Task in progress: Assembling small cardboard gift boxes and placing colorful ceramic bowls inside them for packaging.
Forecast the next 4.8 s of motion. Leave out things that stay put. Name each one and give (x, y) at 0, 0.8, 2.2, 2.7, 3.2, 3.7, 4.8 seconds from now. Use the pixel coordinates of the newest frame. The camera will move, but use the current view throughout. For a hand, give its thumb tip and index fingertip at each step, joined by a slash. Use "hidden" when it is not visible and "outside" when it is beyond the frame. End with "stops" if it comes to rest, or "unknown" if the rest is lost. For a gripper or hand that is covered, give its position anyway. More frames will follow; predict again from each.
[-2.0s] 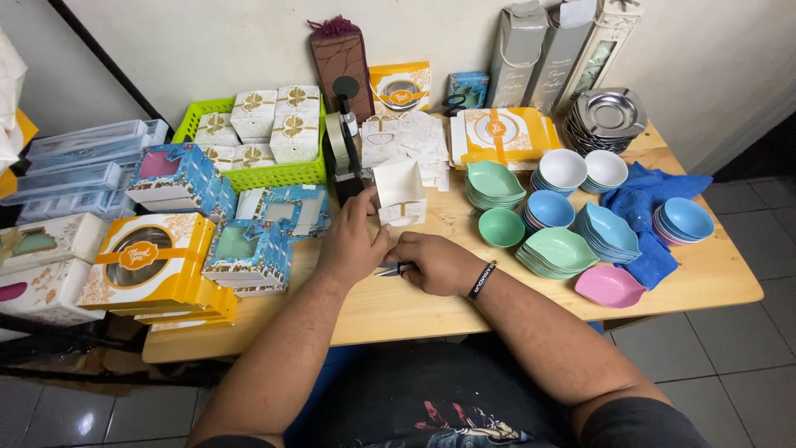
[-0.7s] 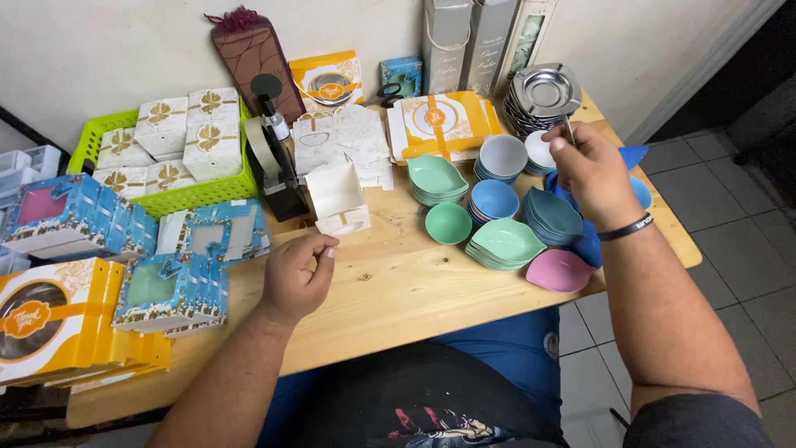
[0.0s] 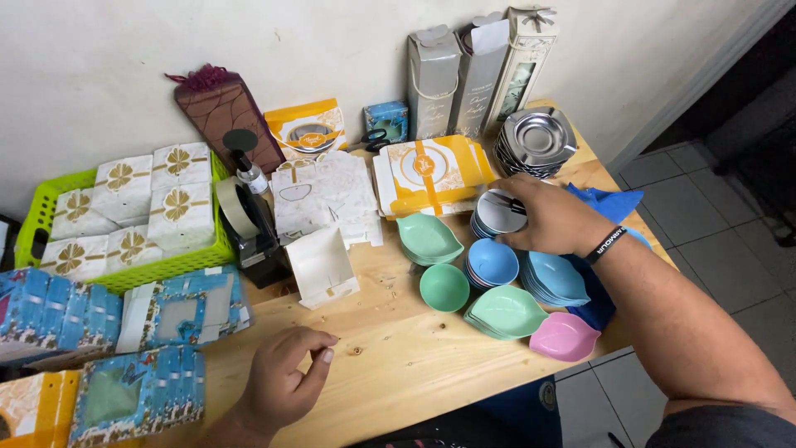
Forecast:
small black thread snips: (507, 202) (506, 203) (471, 306) (397, 383) (535, 197) (548, 217) (492, 241)
white-topped stack of small bowls: (499, 213) (498, 213) (434, 320) (377, 393) (519, 201) (502, 214) (502, 214)
small blue round bowl: (493, 261) (493, 261) (493, 261) (493, 261) (493, 261) (493, 261) (459, 254)
left hand: (327, 349)/(333, 343) (330, 353)/(334, 341) (363, 389)/(362, 340) (359, 425)/(368, 341) (332, 403)/(335, 376) (335, 404)/(340, 375) (341, 410)/(345, 379)
right hand: (501, 241)/(489, 189) (502, 244)/(488, 188) (459, 354)/(423, 271) (385, 438)/(366, 348) (505, 225)/(525, 164) (531, 232)/(537, 220) (479, 249)/(497, 268)

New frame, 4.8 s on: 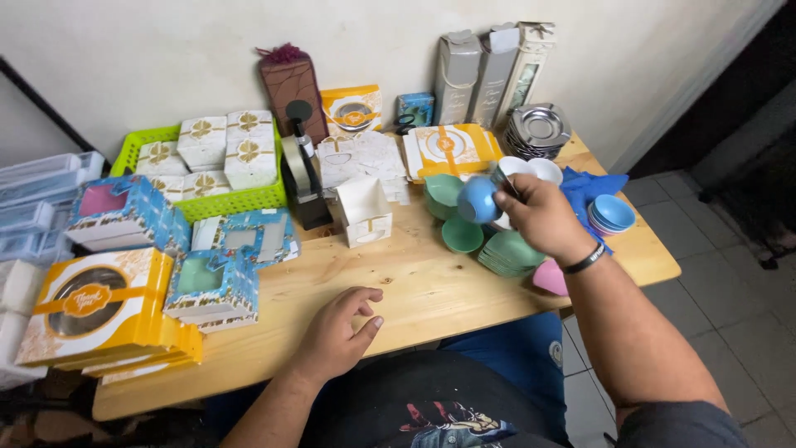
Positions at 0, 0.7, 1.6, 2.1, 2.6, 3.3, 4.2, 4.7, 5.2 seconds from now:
small black thread snips: (507, 187) (405, 290) (410, 296) (407, 305) (408, 301) (398, 296) stops
small blue round bowl: (480, 199) (351, 289) (348, 293) (362, 300) (372, 306) stops
left hand: (376, 321)/(380, 298) (366, 310)/(341, 264) (373, 313)/(341, 261) (378, 321)/(351, 274) (373, 316)/(371, 279) (372, 317)/(372, 277) (376, 322)/(372, 288) (374, 320)/(372, 285) (374, 321)/(367, 282)
right hand: (497, 195)/(510, 208) (388, 290)/(382, 285) (393, 298)/(385, 288) (394, 308)/(385, 296) (395, 302)/(390, 300) (391, 299)/(385, 287) (392, 300)/(383, 293) (392, 300)/(385, 292) (392, 296)/(387, 284)

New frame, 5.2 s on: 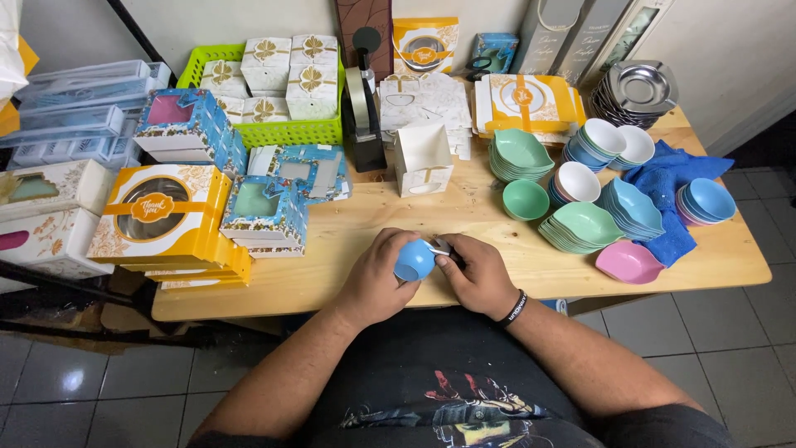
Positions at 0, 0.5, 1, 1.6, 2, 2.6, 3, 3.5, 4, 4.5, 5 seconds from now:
small black thread snips: (445, 253) (450, 252) (447, 254) (454, 230) (452, 255) (444, 262) (442, 259) (440, 258) (441, 256) (437, 271) (500, 270)
small blue round bowl: (414, 260) (414, 260) (413, 260) (420, 273) (414, 262) (420, 263) (418, 263) (416, 263) (414, 262) (406, 270) (471, 244)
left hand: (416, 275)/(416, 234) (418, 279)/(413, 234) (417, 277)/(413, 234) (418, 285)/(425, 248) (428, 288)/(412, 234) (424, 277)/(409, 265) (425, 273)/(423, 260) (426, 271)/(422, 258) (423, 269)/(415, 264) (414, 265)/(398, 278) (403, 263)/(407, 247)
right hand: (439, 253)/(435, 239) (443, 251)/(438, 242) (438, 253)/(434, 241) (457, 230)/(449, 223) (447, 253)/(440, 245) (433, 264)/(431, 247) (435, 263)/(430, 244) (435, 258)/(426, 242) (433, 257)/(426, 240) (429, 279)/(427, 261) (490, 271)/(491, 263)

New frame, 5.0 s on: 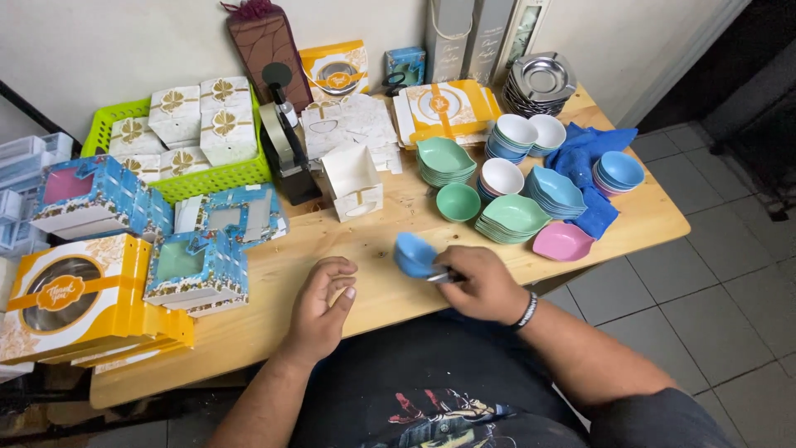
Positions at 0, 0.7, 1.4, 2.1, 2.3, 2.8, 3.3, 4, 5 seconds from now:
small black thread snips: (444, 276) (538, 177) (651, 157) (661, 160) (664, 160) (671, 162) (406, 277) (398, 270) (413, 260)
small blue round bowl: (415, 255) (525, 148) (503, 172) stops
blue-topped stack of small bowls: (618, 171) (618, 171) (621, 169) (628, 166) (628, 165) (635, 152) (369, 278) (358, 271) (387, 244)
small white round bowl: hidden hidden hidden hidden hidden hidden hidden (351, 289) (378, 304)
left hand: (351, 289)/(352, 272) (357, 292)/(359, 278) (358, 294)/(362, 282) (358, 296)/(362, 283) (357, 295)/(361, 282) (357, 296)/(361, 283) (372, 322)/(357, 257) (364, 299)/(351, 253) (399, 335)/(377, 280)
right hand: (435, 279)/(435, 271) (529, 179)/(535, 171) (613, 169)/(641, 145) (612, 177)/(639, 154) (614, 177)/(640, 153) (628, 164)/(647, 136) (377, 313)/(367, 252) (370, 285)/(365, 261) (390, 260)/(398, 266)

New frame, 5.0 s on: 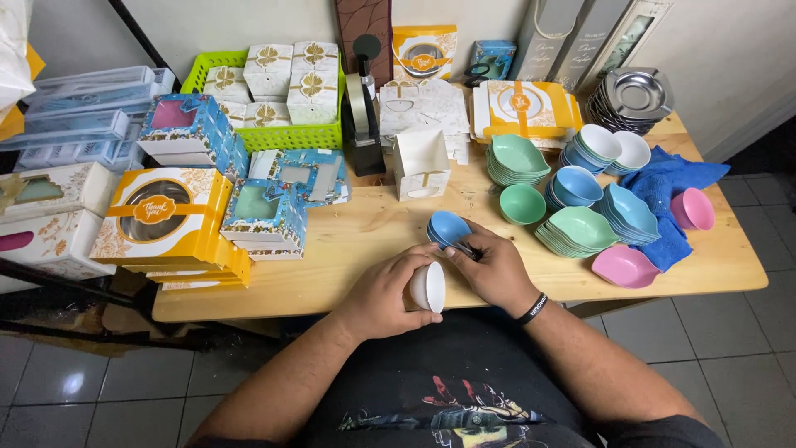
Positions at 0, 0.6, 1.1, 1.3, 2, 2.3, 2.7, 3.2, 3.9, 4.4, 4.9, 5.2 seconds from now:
small black thread snips: (468, 251) (475, 267) (450, 290) (458, 296) (749, 219) (707, 215) (740, 224) (517, 266) (464, 247) (440, 245) stops
blue-topped stack of small bowls: (448, 230) (451, 238) (424, 268) (431, 274) (747, 189) (703, 198) stops
small white round bowl: hidden (451, 227) (451, 227) (451, 227) (451, 227) (451, 227) (451, 227) (451, 227) (417, 246) stops
small white round bowl: (428, 286) (418, 264) (408, 278) (419, 292) hidden hidden hidden hidden hidden hidden hidden hidden
left hand: (443, 320)/(432, 263) (429, 290)/(409, 241) (415, 279)/(416, 256) (408, 268)/(420, 257) (414, 275)/(419, 260) (414, 276)/(420, 262) (415, 276)/(420, 262) (427, 262)/(437, 223) (428, 263)/(415, 227) (424, 257)/(413, 243) stops
right hand: (445, 247)/(451, 254) (454, 263)/(451, 255) (426, 293)/(423, 277) (430, 303)/(428, 282) (717, 206)/(732, 201) (676, 210)/(700, 223) (708, 224)/(735, 201) (497, 276)/(489, 241) (459, 243)/(441, 229) (435, 249)/(427, 230) stops

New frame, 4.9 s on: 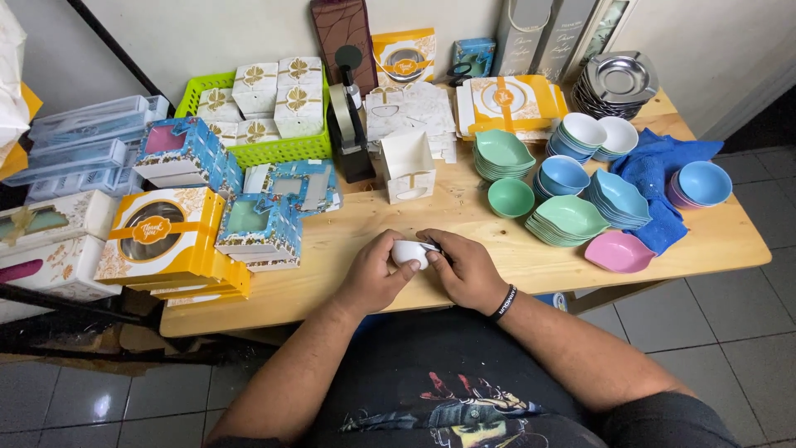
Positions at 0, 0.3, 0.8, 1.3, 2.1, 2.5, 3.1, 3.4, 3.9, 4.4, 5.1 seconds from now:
small black thread snips: (433, 248) (431, 247) (431, 252) (430, 252) (458, 253) (446, 247) (451, 254) (436, 259) (436, 265) stops
left hand: (419, 262)/(406, 248) (417, 262)/(407, 245) (414, 261)/(410, 236) (415, 264)/(411, 237) (421, 267)/(406, 254) (431, 255)/(417, 253) (427, 278)/(419, 228) (425, 275)/(420, 228) (417, 273)/(422, 234) stops
right hand: (429, 249)/(419, 233) (430, 249)/(418, 237) (427, 253)/(417, 239) (430, 255)/(418, 243) (443, 247)/(432, 249) (442, 249)/(427, 239) (443, 256)/(425, 232) (430, 259)/(415, 237) (426, 266)/(411, 247) stops

